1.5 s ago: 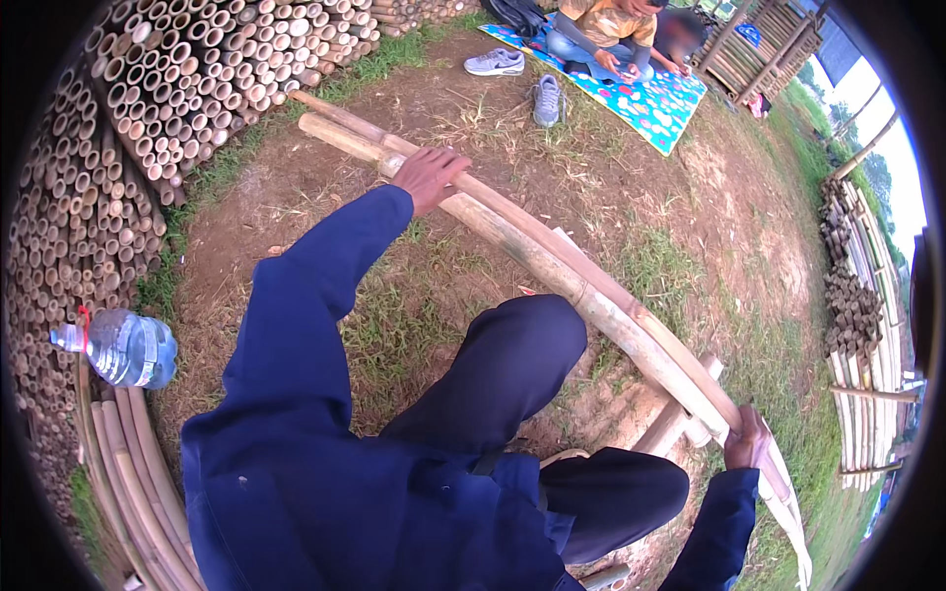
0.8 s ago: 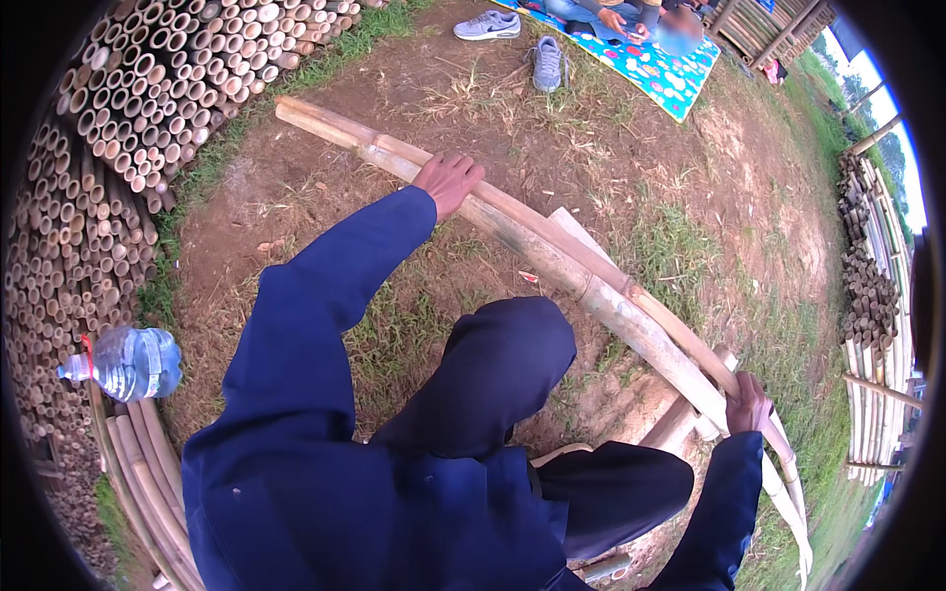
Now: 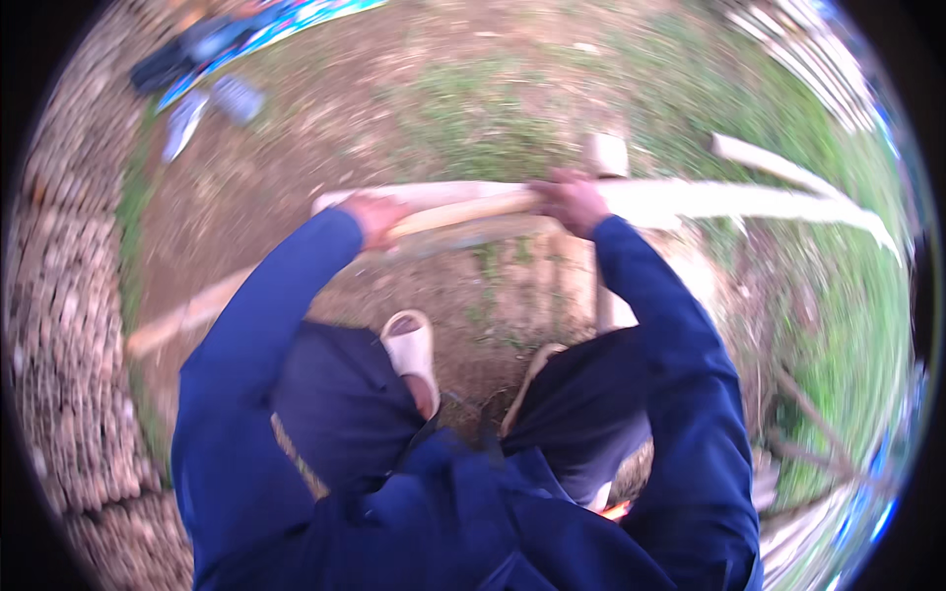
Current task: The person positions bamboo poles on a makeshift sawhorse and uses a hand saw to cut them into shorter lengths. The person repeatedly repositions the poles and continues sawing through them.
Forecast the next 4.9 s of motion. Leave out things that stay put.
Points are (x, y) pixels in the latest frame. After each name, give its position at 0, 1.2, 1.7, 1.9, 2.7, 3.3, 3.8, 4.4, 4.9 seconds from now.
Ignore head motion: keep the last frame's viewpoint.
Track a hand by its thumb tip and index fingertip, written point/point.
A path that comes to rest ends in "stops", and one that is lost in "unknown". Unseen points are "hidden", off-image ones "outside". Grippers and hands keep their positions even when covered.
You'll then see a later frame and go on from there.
long bamboo pole: (628, 199) (565, 223) (632, 207) (634, 208) (603, 215) (590, 218) (584, 217) (606, 211) (567, 182)
thin split bamboo strip: (429, 219) (322, 238) (339, 238) (331, 239) (368, 240) (288, 262) (305, 252) (326, 245) (436, 184)
left hand: (389, 249)/(411, 213) (449, 232)/(432, 200) (474, 251)/(473, 207) (472, 250)/(470, 213) (356, 276)/(363, 237) (410, 248)/(398, 223) (400, 248)/(389, 217) (421, 252)/(417, 207) (406, 231)/(407, 197)
right hand: (534, 211)/(531, 185) (562, 206)/(545, 181) (539, 231)/(532, 192) (550, 244)/(534, 192) (431, 242)/(412, 219) (496, 225)/(472, 201) (489, 229)/(469, 205) (508, 234)/(500, 199) (699, 491)/(704, 491)

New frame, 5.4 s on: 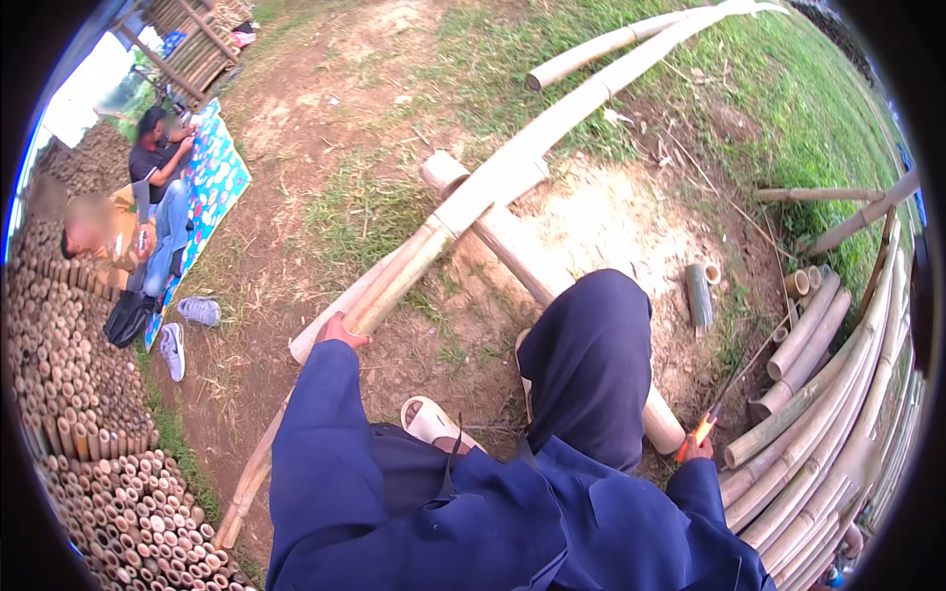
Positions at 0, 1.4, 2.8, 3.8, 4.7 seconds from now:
long bamboo pole: (461, 207) (467, 208) (472, 205) (440, 240) (443, 233)
thin split bamboo strip: (355, 312) (350, 320) (354, 313) (408, 322) (408, 322)
orange-handled hand saw: (711, 415) (472, 255) (439, 213) (441, 222) (465, 242)
left hand: (368, 341)/(345, 318) (366, 351)/(345, 327) (369, 348)/(340, 318) (431, 283)/(401, 264) (431, 284)/(402, 266)
right hand: (690, 434)/(691, 435) (509, 316)/(519, 308) (479, 259)/(485, 257) (492, 263)/(494, 261) (513, 294)/(513, 282)

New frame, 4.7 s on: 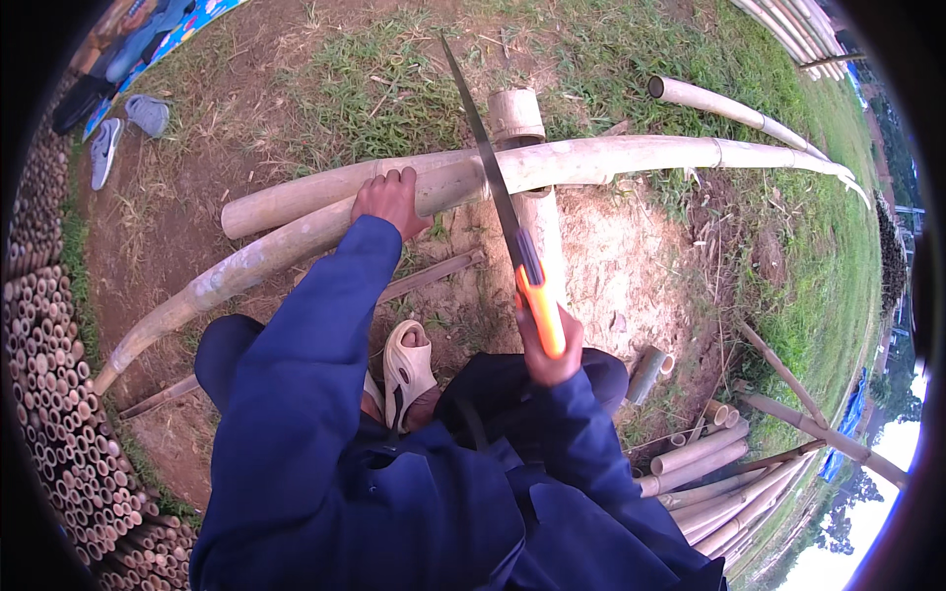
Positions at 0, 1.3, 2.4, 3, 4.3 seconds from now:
orange-handled hand saw: (519, 244) (536, 322) (509, 205) (528, 299) (505, 214)
left hand: (425, 220)/(404, 181) (419, 220)/(400, 179) (417, 210)/(401, 167) (414, 210)/(394, 164) (416, 215)/(401, 171)
right hand: (520, 314)/(524, 297) (536, 392)/(541, 361) (507, 282)/(514, 287) (530, 376)/(532, 352) (505, 292)/(510, 292)

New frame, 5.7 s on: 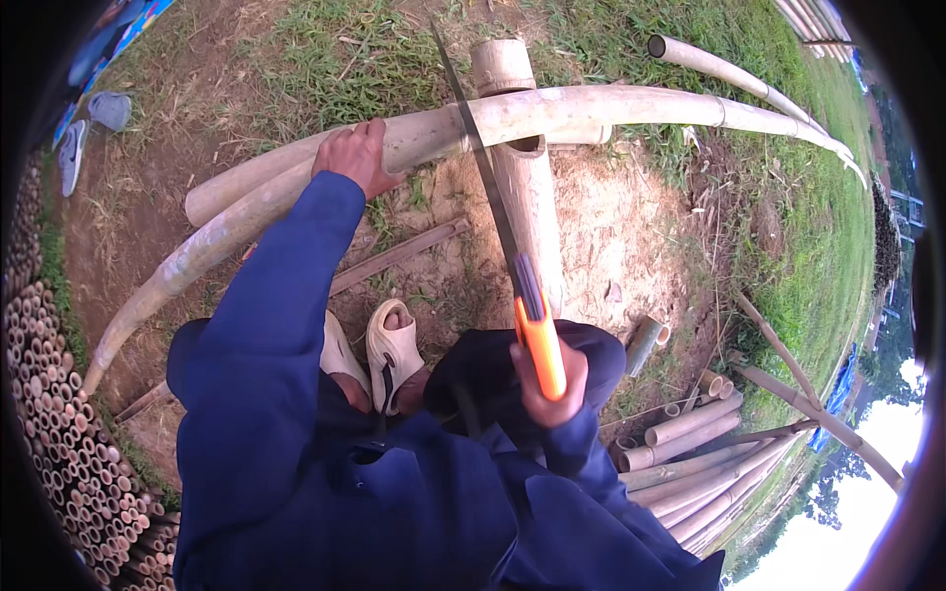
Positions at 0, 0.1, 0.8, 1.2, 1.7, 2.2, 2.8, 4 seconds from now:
orange-handled hand saw: (519, 266) (536, 310) (504, 186) (493, 150) (512, 221) (521, 261) (526, 259) (526, 280)
right hand: (505, 294)/(513, 270) (540, 360)/(543, 331) (503, 288)/(510, 280) (496, 251)/(504, 255) (513, 315)/(516, 312) (519, 329)/(523, 309) (522, 326)/(526, 309) (515, 345)/(520, 320)

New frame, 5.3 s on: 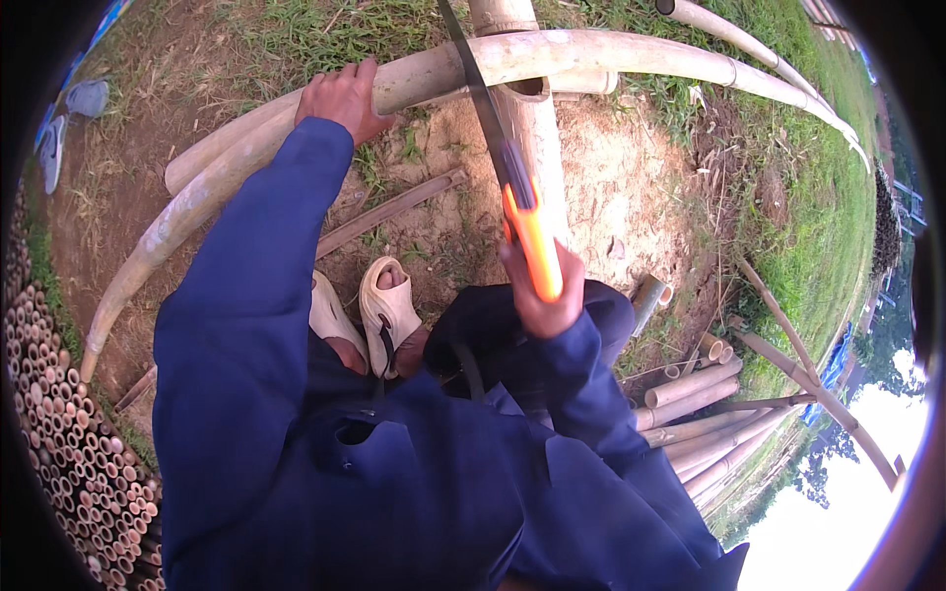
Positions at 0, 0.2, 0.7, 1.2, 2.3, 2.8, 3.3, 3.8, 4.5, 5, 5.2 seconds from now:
orange-handled hand saw: (510, 163) (531, 231) (494, 89) (529, 206) (493, 97) (486, 86) (503, 141) (505, 155) (534, 183) (526, 176) (494, 117)
left hand: (391, 118)/(369, 72) (396, 118)/(374, 71) (394, 69)/(367, 80) (391, 71)/(369, 81) (385, 69)/(365, 78) (377, 68)/(358, 76) (381, 71)/(363, 79) (381, 72)/(361, 79) (388, 69)/(368, 74) (390, 70)/(369, 72) (382, 71)/(363, 74)
right hand: (507, 261)/(511, 253) (524, 297)/(527, 273) (483, 169)/(494, 170) (520, 283)/(528, 263) (495, 197)/(504, 207) (493, 202)/(504, 210) (501, 245)/(508, 249) (505, 247)/(510, 244) (532, 263)/(537, 254) (523, 264)/(526, 249) (495, 218)/(504, 226)

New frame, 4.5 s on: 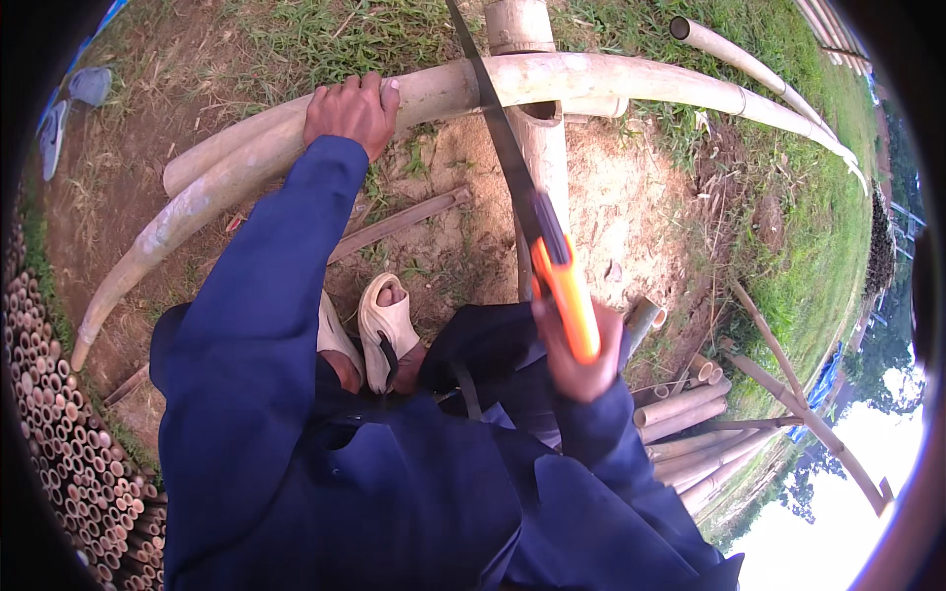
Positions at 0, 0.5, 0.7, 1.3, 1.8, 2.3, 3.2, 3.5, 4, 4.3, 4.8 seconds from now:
orange-handled hand saw: (538, 210) (529, 201) (499, 139) (534, 288) (539, 295) (538, 279) (500, 130) (519, 219) (528, 216) (497, 89) (500, 88)
right hand: (532, 292)/(537, 282) (523, 291)/(526, 275) (496, 243)/(505, 250) (525, 342)/(528, 319) (530, 348)/(535, 319) (531, 336)/(536, 309) (482, 207)/(497, 203) (501, 306)/(516, 286) (521, 299)/(528, 286) (494, 188)/(504, 201) (493, 183)/(504, 199)

